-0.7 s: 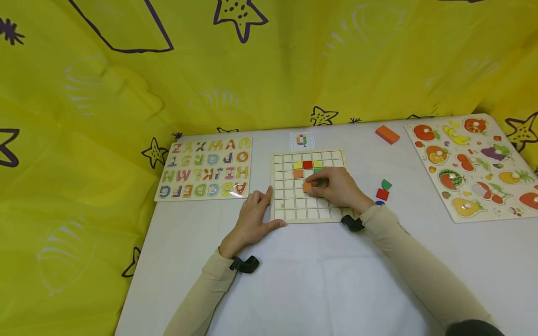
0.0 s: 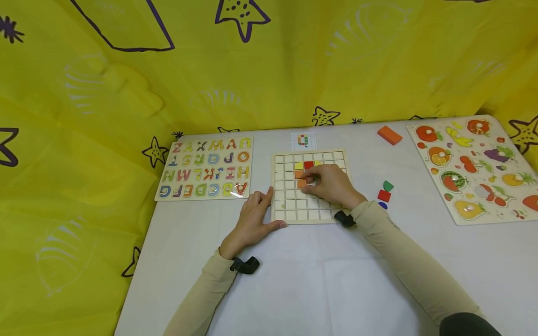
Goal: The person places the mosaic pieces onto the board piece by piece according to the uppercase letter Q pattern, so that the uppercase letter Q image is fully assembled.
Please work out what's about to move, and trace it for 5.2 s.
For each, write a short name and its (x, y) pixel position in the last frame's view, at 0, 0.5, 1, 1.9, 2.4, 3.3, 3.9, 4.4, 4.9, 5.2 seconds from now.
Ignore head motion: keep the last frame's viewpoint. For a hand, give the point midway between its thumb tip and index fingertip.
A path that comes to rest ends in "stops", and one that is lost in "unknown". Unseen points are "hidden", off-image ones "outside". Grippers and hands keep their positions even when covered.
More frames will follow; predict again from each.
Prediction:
green quarter-circle tile: (388, 186) (388, 186) (388, 186) (388, 186) (388, 184) (383, 179) (345, 183) (319, 187) (304, 191) (302, 192)
right hand: (306, 185) (305, 185) (312, 184) (382, 184) (394, 185) (389, 182) (352, 184) (325, 190) (310, 194) (308, 195)

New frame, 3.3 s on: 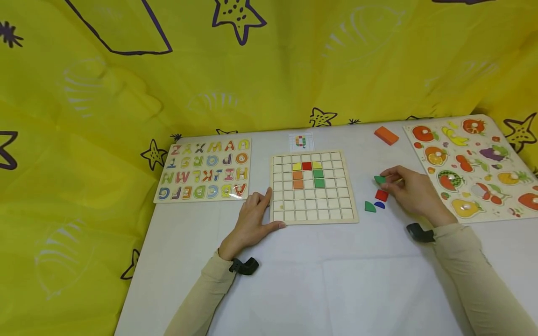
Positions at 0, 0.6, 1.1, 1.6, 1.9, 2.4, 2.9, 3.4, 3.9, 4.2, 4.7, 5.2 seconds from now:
green quarter-circle tile: (380, 179) (343, 183) (317, 188) (302, 192) stops
right hand: (386, 182) (350, 184) (323, 190) (308, 195) (306, 196) (305, 196) (305, 196) (310, 194) (350, 195) (372, 201) (392, 195) (389, 196)

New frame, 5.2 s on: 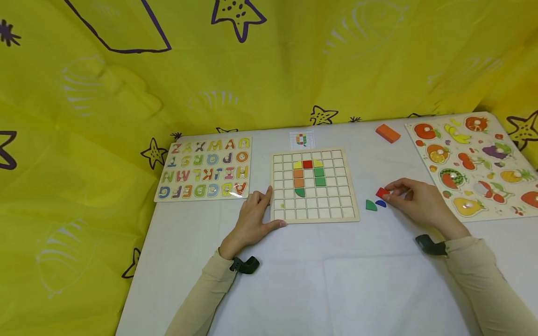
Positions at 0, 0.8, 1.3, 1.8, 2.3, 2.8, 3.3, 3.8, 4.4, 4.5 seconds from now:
red square tile: (382, 193) (375, 188) (352, 186) (338, 187) (323, 190) (314, 191) stops
right hand: (391, 194) (378, 185) (357, 186) (343, 188) (329, 192) (321, 194) (319, 194) (319, 194) (323, 194) (329, 194)

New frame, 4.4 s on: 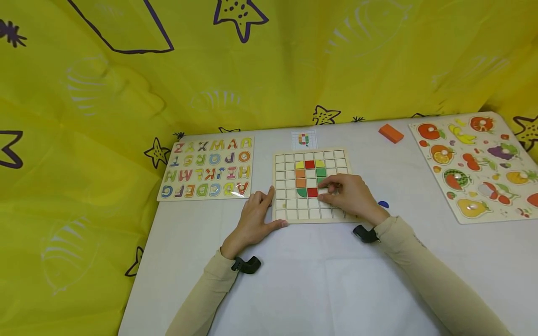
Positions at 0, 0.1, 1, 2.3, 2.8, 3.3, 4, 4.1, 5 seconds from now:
green quarter-circle tile: hidden hidden (373, 204) (352, 197) (343, 190) (333, 191) (323, 191) stops
right hand: (325, 194) (331, 194) (375, 207) (357, 193) (348, 190) (339, 192) (329, 191) (329, 191) (333, 191)

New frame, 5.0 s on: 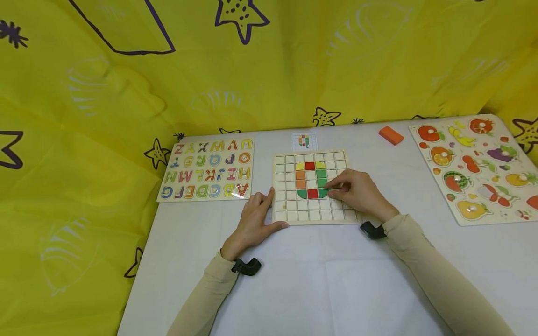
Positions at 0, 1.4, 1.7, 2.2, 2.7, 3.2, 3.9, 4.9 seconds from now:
blue semicircle tile: hidden (383, 207) (384, 200) (379, 192) (369, 191) (351, 191) (332, 198) (325, 203)
right hand: (333, 192) (386, 209) (389, 201) (386, 194) (373, 195) (355, 194) (337, 201) (334, 208)

